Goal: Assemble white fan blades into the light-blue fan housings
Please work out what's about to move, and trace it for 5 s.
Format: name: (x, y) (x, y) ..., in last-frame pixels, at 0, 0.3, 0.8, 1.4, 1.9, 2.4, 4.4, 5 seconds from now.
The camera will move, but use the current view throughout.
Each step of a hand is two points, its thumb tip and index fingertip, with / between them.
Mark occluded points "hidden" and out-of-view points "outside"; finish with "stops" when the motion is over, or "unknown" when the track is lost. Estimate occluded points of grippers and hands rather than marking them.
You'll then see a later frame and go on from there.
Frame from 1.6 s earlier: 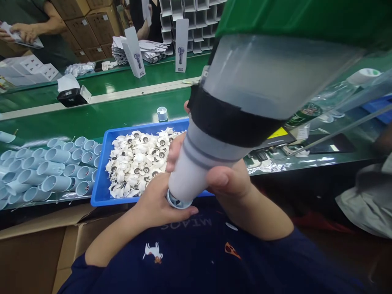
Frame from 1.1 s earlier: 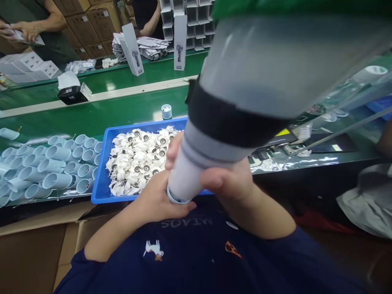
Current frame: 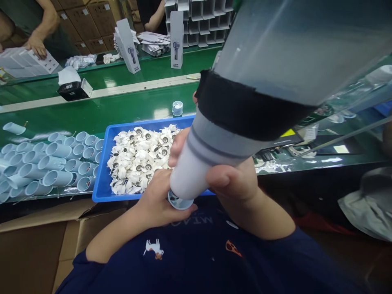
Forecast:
glue dispenser with green cap: hidden (314, 110) (276, 122) (276, 122) (276, 122) (276, 122) hidden hidden
light-blue fan housing: (180, 201) (148, 179) (101, 167) (110, 172) (143, 175) (151, 172) (145, 114) (145, 114)
light-blue fan housing: hidden hidden hidden hidden hidden hidden (150, 168) (185, 189)
white fan blade: hidden hidden hidden hidden (171, 166) (161, 166) hidden hidden
left hand: (193, 204)/(187, 188) (158, 187)/(151, 160) (112, 172)/(91, 154) (121, 178)/(108, 160) (151, 185)/(145, 161) (158, 179)/(156, 160) (153, 180)/(148, 153) (202, 195)/(193, 179)
right hand: (204, 174)/(183, 150) (269, 144)/(261, 128) (150, 169)/(144, 170) (142, 157)/(139, 159) (173, 162)/(165, 165) (158, 176)/(153, 170) unknown

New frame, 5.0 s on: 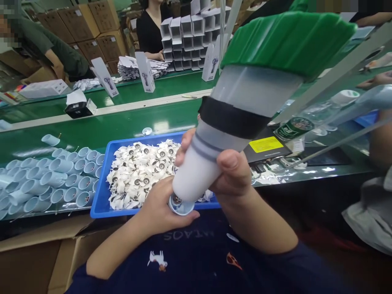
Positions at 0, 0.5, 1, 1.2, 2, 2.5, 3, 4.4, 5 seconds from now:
glue dispenser with green cap: (234, 118) (268, 115) (260, 136) (260, 136) (260, 136) (260, 136) (260, 136) (260, 136) (254, 144)
light-blue fan housing: (181, 203) (165, 187) (114, 185) (118, 188) (119, 184) (160, 188) (168, 183) (159, 128) (159, 128)
light-blue fan housing: hidden hidden hidden hidden hidden hidden hidden (97, 159) (78, 156)
white fan blade: hidden hidden hidden hidden (182, 168) (177, 178) (175, 181) hidden hidden
left hand: (197, 209)/(188, 193) (174, 197)/(169, 168) (127, 188)/(118, 169) (132, 192)/(124, 172) (133, 190)/(122, 170) (167, 198)/(163, 174) (174, 188)/(175, 167) (104, 163)/(102, 158) (85, 158)/(73, 146)
right hand: (222, 152)/(192, 145) (256, 136)/(235, 129) (204, 174)/(199, 176) (202, 171)/(200, 176) (186, 175)/(182, 170) (180, 182)/(175, 173) (171, 184)/(171, 180) (240, 155)/(246, 141) (228, 159)/(248, 143)

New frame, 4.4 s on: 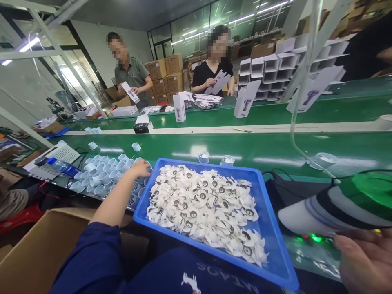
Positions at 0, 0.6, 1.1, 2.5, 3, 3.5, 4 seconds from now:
glue dispenser with green cap: (340, 211) (364, 220) (319, 166) (350, 203) stops
light-blue fan housing: (147, 167) (143, 164) (230, 241) (184, 202) (176, 210) (182, 209) (206, 221)
white fan blade: hidden hidden hidden hidden hidden (236, 204) (226, 219)
left hand: (151, 173)/(150, 168) (148, 168)/(141, 155) (243, 258)/(233, 232) (192, 215)/(190, 191) (187, 222)/(185, 199) (193, 222)/(189, 201) (211, 237)/(213, 208)
right hand: (327, 223)/(338, 206) (303, 221)/(342, 210) (306, 200)/(263, 179) (246, 218)/(245, 213) (253, 201)/(246, 199) (241, 207)/(233, 202) (231, 221)/(222, 211)

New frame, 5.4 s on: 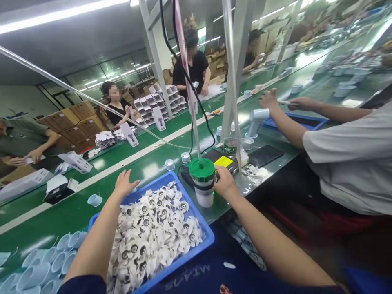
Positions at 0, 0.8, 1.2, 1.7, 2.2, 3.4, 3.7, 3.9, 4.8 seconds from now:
glue dispenser with green cap: (203, 181) (189, 175) (194, 176) (133, 198) (137, 196) (196, 177) stops
light-blue fan housing: hidden (142, 243) (142, 257) (160, 271) (162, 269) (124, 262) (123, 264) (126, 261) (141, 264)
white fan blade: hidden hidden hidden hidden hidden hidden hidden (171, 223) (157, 245)
left hand: (140, 179)/(133, 171) (157, 251)/(146, 226) (160, 266)/(145, 237) (176, 270)/(165, 256) (176, 269)/(164, 255) (133, 267)/(125, 244) (132, 271)/(125, 241) (132, 268)/(126, 241) (152, 262)/(143, 240)
right hand: (208, 177)/(209, 167) (204, 199)/(202, 175) (189, 193)/(193, 180) (131, 227)/(131, 215) (132, 228)/(132, 218) (171, 234)/(173, 239) (173, 232)/(176, 236) (178, 223)/(179, 228) (146, 263)/(142, 257)

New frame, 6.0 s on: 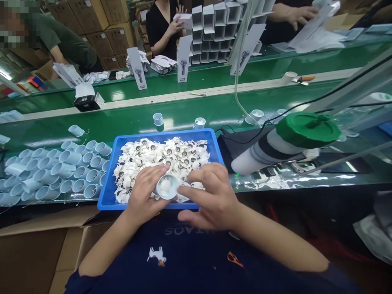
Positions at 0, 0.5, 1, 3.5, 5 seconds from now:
light-blue fan housing: (167, 187) (170, 176) hidden (193, 110) (193, 110)
light-blue fan housing: (158, 119) (158, 119) (158, 119) (119, 179) (165, 189)
white fan blade: (167, 187) (165, 177) hidden hidden hidden
left hand: (176, 195)/(171, 167) (169, 183)/(166, 159) unknown
right hand: (172, 212)/(173, 188) (210, 197)/(202, 186) (258, 205)/(250, 198) (187, 192)/(184, 182) (172, 188)/(169, 185)

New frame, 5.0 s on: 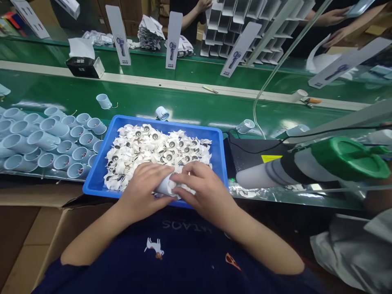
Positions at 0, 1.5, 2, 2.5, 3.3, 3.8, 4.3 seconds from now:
glue dispenser with green cap: (301, 166) (301, 166) (301, 166) (291, 153) hidden (354, 122) (310, 167)
light-blue fan housing: (167, 185) (151, 97) (148, 104) stops
light-blue fan housing: (104, 101) (104, 101) (113, 87) hidden (189, 197) (185, 196) (115, 161)
left hand: (176, 193)/(176, 171) (156, 104)/(154, 99) (125, 102)/(121, 97) (102, 89)/(68, 46) (203, 205)/(192, 193) (192, 219)/(197, 176) (122, 168)/(114, 145)

